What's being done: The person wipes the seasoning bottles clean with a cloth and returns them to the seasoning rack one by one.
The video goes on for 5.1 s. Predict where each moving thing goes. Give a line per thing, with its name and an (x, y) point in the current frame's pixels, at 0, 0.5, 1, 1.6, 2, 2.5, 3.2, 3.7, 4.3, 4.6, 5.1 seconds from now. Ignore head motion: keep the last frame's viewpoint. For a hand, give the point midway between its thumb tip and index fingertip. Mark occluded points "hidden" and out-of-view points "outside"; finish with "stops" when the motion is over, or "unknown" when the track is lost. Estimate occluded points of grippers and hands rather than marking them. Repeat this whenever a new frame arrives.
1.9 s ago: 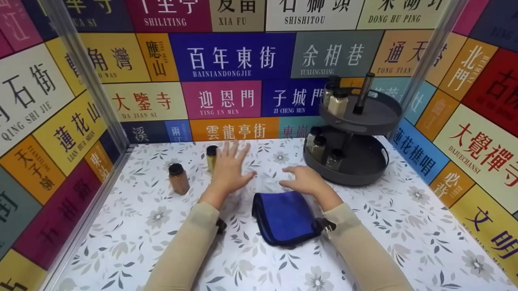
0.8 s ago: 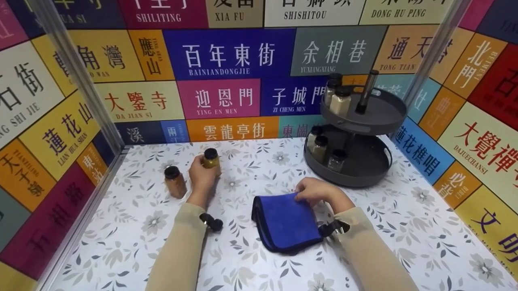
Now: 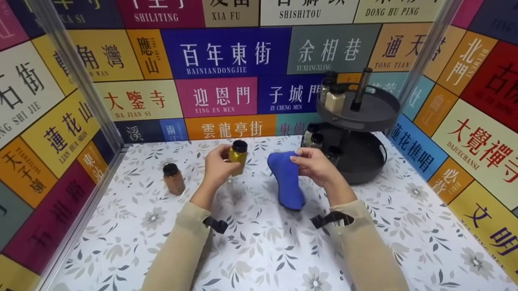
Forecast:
yellow seasoning bottle with black cap: (237, 158) (255, 166) (259, 169) (257, 166) (259, 171) (262, 171) (259, 169) (262, 172) (257, 166) (258, 168) (261, 172)
blue cloth with black edging: (287, 179) (275, 171) (275, 181) (278, 186) (279, 188) stops
left hand: (244, 153) (260, 164) (266, 168) (264, 165) (266, 169) (267, 168) (265, 168) (267, 169) (263, 165) (264, 167) (267, 170)
right hand: (299, 156) (286, 153) (281, 158) stops

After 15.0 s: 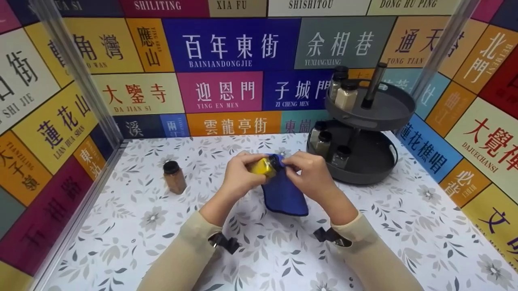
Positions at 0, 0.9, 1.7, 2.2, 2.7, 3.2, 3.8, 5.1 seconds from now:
blue cloth with black edging: (284, 189) (286, 179) (274, 196) (285, 180) (276, 194) (274, 197) (285, 181) (284, 178)
left hand: (273, 164) (279, 160) (273, 154) (278, 159) (271, 152) (272, 152) (278, 160) (278, 158)
right hand: (290, 161) (292, 151) (281, 167) (290, 153) (280, 162) (280, 166) (288, 153) (290, 154)

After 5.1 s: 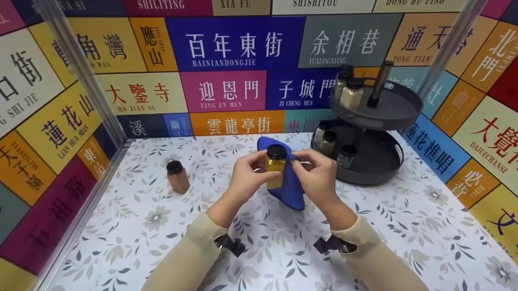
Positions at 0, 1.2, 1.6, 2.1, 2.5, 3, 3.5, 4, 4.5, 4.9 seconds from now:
blue cloth with black edging: (289, 178) (287, 189) (290, 181) (280, 201) (286, 193) (291, 185) (280, 203) (286, 191) (288, 192) (281, 203)
right hand: (295, 154) (291, 158) (295, 154) (286, 171) (291, 159) (295, 153) (286, 172) (293, 156) (294, 156) (287, 172)

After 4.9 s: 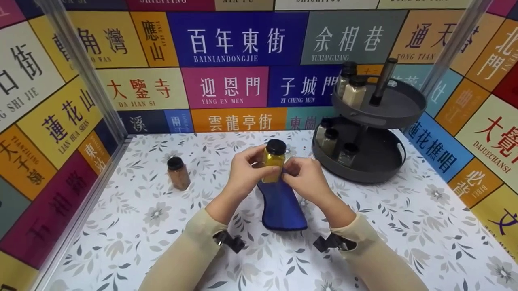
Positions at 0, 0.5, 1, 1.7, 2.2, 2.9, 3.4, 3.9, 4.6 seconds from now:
yellow seasoning bottle with black cap: (274, 161) (276, 162) (276, 164) (273, 160) (278, 166) (270, 158) (277, 164) (269, 158) (276, 173)
blue cloth with black edging: (282, 200) (286, 190) (286, 191) (279, 197) (292, 176) (277, 201) (291, 176) (279, 200) (295, 167)
left hand: (280, 152) (282, 153) (284, 155) (280, 152) (286, 157) (277, 149) (284, 156) (276, 148) (282, 169)
right hand: (288, 170) (292, 155) (293, 156) (287, 163) (297, 149) (285, 169) (296, 151) (286, 168) (311, 140)

